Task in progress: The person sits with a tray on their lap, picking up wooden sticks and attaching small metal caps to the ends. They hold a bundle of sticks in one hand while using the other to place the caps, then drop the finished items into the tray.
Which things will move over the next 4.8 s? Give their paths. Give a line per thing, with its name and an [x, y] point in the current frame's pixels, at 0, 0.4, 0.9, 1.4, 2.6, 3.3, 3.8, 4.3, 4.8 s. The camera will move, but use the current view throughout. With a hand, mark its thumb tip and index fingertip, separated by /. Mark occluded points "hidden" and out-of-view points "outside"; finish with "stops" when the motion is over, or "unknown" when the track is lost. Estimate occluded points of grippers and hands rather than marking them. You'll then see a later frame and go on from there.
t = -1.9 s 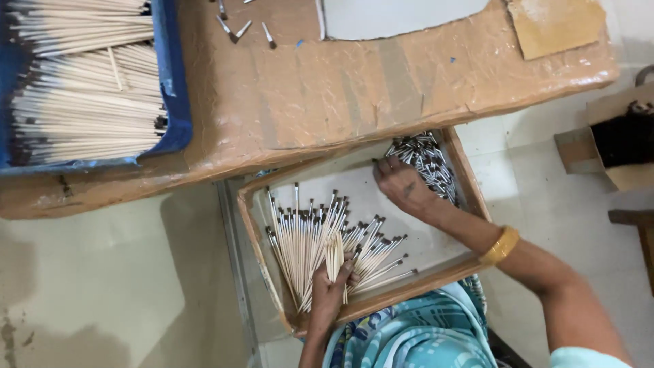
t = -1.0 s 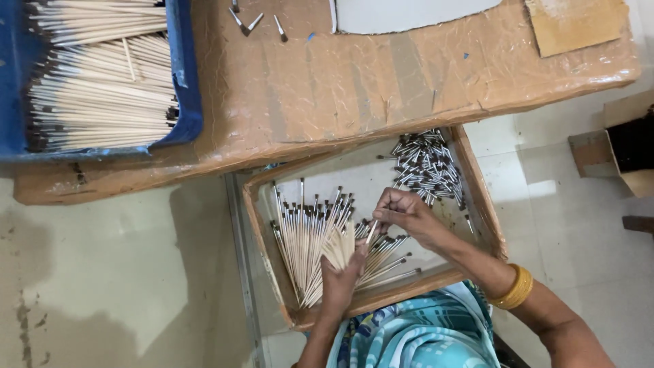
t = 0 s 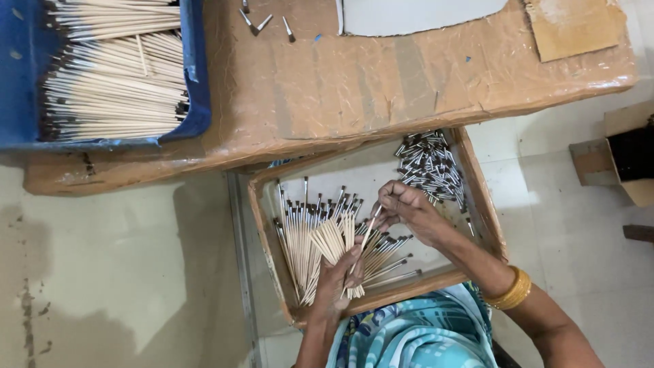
bundle of bare wooden sticks: [337, 254] [338, 254] [362, 267] [326, 257] [357, 250] [337, 248] [342, 250] [365, 263] [333, 267]
small metal brush cap: [378, 211] [381, 217] [375, 227] hidden hidden hidden hidden hidden hidden
small metal brush cap: hidden hidden hidden hidden hidden [406, 143] [387, 209] [387, 222] hidden
left hand: [356, 250]/[361, 240] [356, 254]/[362, 247] [355, 272]/[358, 250] [337, 260]/[342, 254] [366, 253]/[365, 243] [348, 252]/[343, 238] [361, 248]/[367, 239] [368, 261]/[368, 241] [339, 276]/[333, 256]
right hand: [385, 197]/[382, 203] [388, 205]/[384, 210] [385, 210]/[381, 211] [406, 155]/[396, 139] [380, 212]/[381, 218] [402, 164]/[399, 156] [394, 195]/[394, 201] [390, 211]/[390, 215] [396, 174]/[388, 158]

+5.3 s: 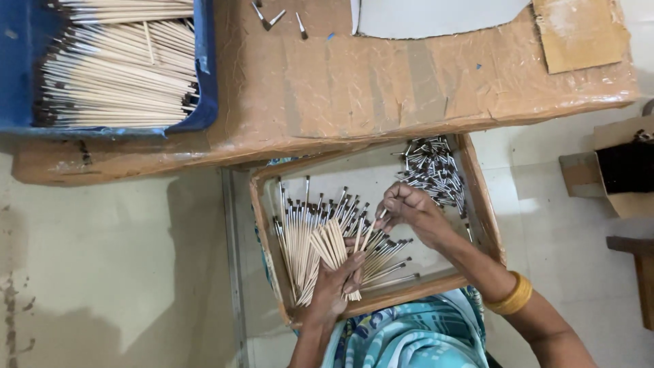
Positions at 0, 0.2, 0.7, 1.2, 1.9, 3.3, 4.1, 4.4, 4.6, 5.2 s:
bundle of bare wooden sticks: [335, 256] [337, 256] [367, 271] [329, 255] [341, 250] [325, 260] [335, 259] [333, 261] [331, 261] [339, 256]
small metal brush cap: [383, 214] [386, 217] [380, 227] hidden hidden hidden hidden hidden hidden hidden
small metal brush cap: hidden hidden hidden [391, 152] [381, 214] hidden hidden hidden hidden hidden
small metal brush cap: hidden hidden hidden hidden hidden [386, 193] [368, 222] [367, 224] [369, 226] [362, 225]
left hand: [359, 256]/[358, 242] [362, 257]/[364, 246] [361, 274]/[363, 247] [339, 261]/[333, 246] [362, 249]/[366, 240] [336, 258]/[343, 252] [360, 260]/[358, 246] [354, 257]/[357, 244] [356, 260]/[352, 246] [345, 268]/[341, 249]
right hand: [388, 202]/[385, 206] [392, 203]/[390, 210] [382, 215]/[383, 221] [399, 167]/[394, 156] [388, 203]/[387, 208] [388, 194]/[390, 190] [377, 214]/[372, 220] [376, 216]/[371, 221] [377, 216]/[373, 222] [365, 222]/[366, 221]

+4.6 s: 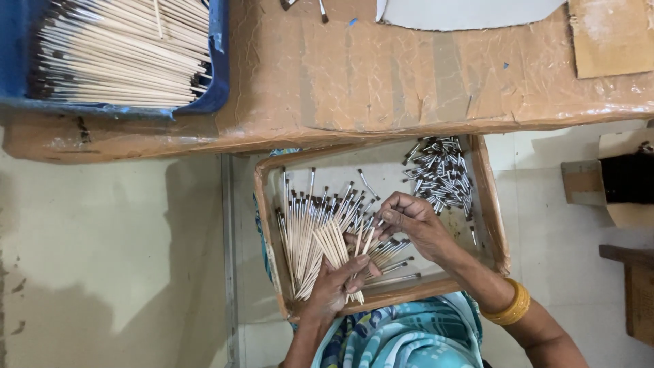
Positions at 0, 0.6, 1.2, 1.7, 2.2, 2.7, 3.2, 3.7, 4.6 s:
bundle of bare wooden sticks: [337, 256] [343, 250] [323, 250] [349, 249] [344, 245] [343, 245] [340, 248] [339, 247] [317, 256]
small metal brush cap: hidden hidden [385, 180] [380, 214] [382, 207] [387, 201] [386, 214] [389, 212] hidden
left hand: [363, 256]/[359, 242] [349, 262]/[345, 243] [346, 250]/[344, 239] [371, 248]/[376, 239] [366, 245]/[368, 239] [362, 243]/[366, 238] [362, 246]/[366, 235] [363, 247]/[367, 237] [332, 255]/[337, 250]
right hand: [388, 212]/[382, 218] [373, 217]/[373, 216] [384, 189]/[389, 185] [385, 206]/[383, 208] [388, 197]/[385, 200] [397, 189]/[393, 194] [393, 201]/[391, 207] [397, 200]/[396, 207] [358, 183]/[354, 167]

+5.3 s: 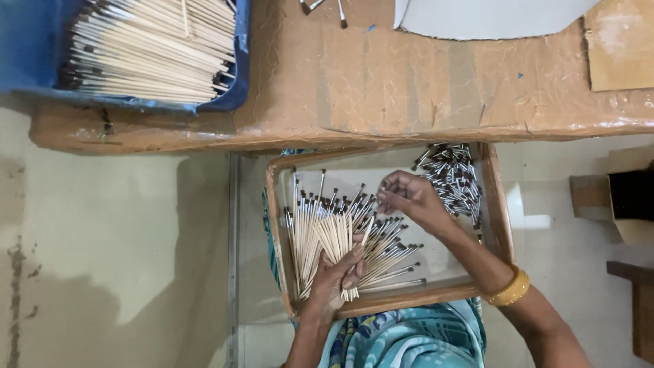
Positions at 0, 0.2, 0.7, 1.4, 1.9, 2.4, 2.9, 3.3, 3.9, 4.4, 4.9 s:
bundle of bare wooden sticks: [338, 249] [344, 250] [370, 260] [331, 259] [341, 252] [336, 239] [330, 243] [360, 250] [340, 249] [341, 238] [350, 238]
pile of capped wooden brushes: [335, 241] [335, 241] [335, 241] [338, 229] [342, 231] [353, 225] [350, 224] [336, 226] [323, 221] stops
small metal brush cap: [379, 201] [386, 214] [382, 226] hidden hidden hidden hidden hidden hidden hidden hidden
left hand: [358, 251]/[361, 237] [363, 251]/[367, 239] [362, 269]/[365, 239] [345, 259]/[350, 252] [355, 258]/[358, 250] [352, 244]/[355, 239] [345, 246]/[349, 240] [369, 263]/[372, 258] [351, 255]/[356, 252] [361, 241]/[363, 248] [373, 240]/[373, 234]
right hand: [382, 195]/[380, 193] [392, 203]/[388, 206] [384, 216]/[384, 220] [399, 266]/[392, 247] [396, 261]/[392, 246] [401, 258]/[402, 243] [400, 260]/[399, 242] [394, 262]/[382, 244] [434, 169]/[422, 158] [415, 166]/[417, 153] [426, 164]/[425, 156]

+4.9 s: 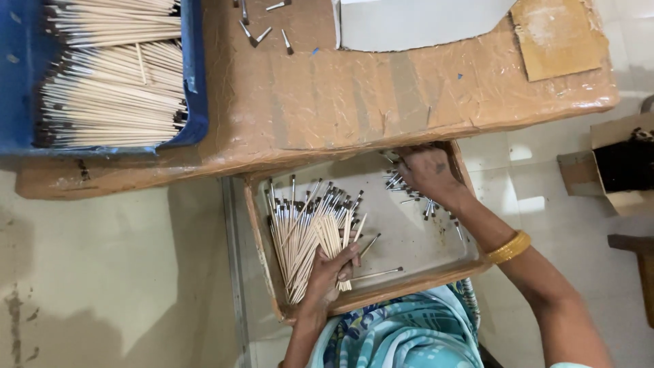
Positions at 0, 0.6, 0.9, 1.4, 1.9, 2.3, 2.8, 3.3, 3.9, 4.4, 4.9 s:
bundle of bare wooden sticks: [333, 246] [345, 243] [372, 250] [326, 254] [341, 250] [345, 249] [329, 258] [340, 250] [343, 251] [345, 250] [329, 262]
small metal brush cap: hidden hidden hidden hidden hidden hidden hidden hidden [380, 212] [377, 229] hidden
left hand: [355, 246]/[356, 239] [362, 242]/[368, 237] [365, 251]/[368, 234] [338, 258]/[340, 250] [364, 250]/[364, 239] [367, 252]/[368, 245] [333, 266]/[333, 247] [358, 248]/[359, 244] [359, 247]/[362, 236] [365, 254]/[366, 244] [339, 265]/[340, 254]
right hand: [401, 165]/[399, 156] [393, 198]/[392, 201] [383, 207]/[385, 211] [391, 163]/[388, 153] [388, 204]/[386, 206] [382, 216]/[383, 219] [399, 180]/[397, 171] [414, 167]/[409, 161] [386, 202]/[382, 203] [381, 222]/[379, 225] [391, 185]/[386, 175]

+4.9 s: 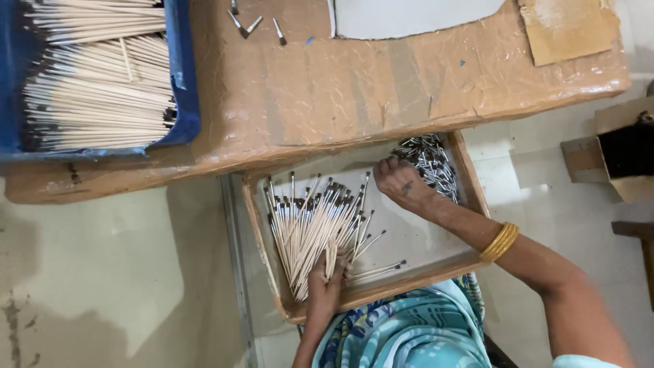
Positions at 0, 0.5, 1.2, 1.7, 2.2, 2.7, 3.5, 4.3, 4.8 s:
bundle of bare wooden sticks: [331, 260] [342, 249] [347, 253] [338, 256] [331, 250] [337, 254] [330, 252] [340, 245] [339, 249]
small metal brush cap: hidden [384, 204] [386, 226] hidden hidden hidden hidden hidden hidden
small metal brush cap: hidden hidden [367, 164] [367, 163] [371, 197] [371, 224] hidden hidden hidden
small metal brush cap: hidden hidden hidden hidden hidden hidden [385, 151] [375, 204] [378, 217]
left hand: [341, 262]/[342, 252] [360, 248]/[363, 235] [365, 251]/[370, 244] [337, 270]/[332, 247] [348, 252]/[351, 249] [360, 254]/[361, 245] [338, 257]/[342, 253] [357, 246]/[362, 234] [362, 253]/[365, 243]
right hand: [392, 180]/[387, 169] [388, 196]/[385, 197] [388, 218]/[389, 220] [386, 182]/[369, 170] [373, 192]/[371, 192] [375, 215]/[375, 218] [395, 164]/[386, 157] [379, 195]/[373, 197] [383, 210]/[380, 213]

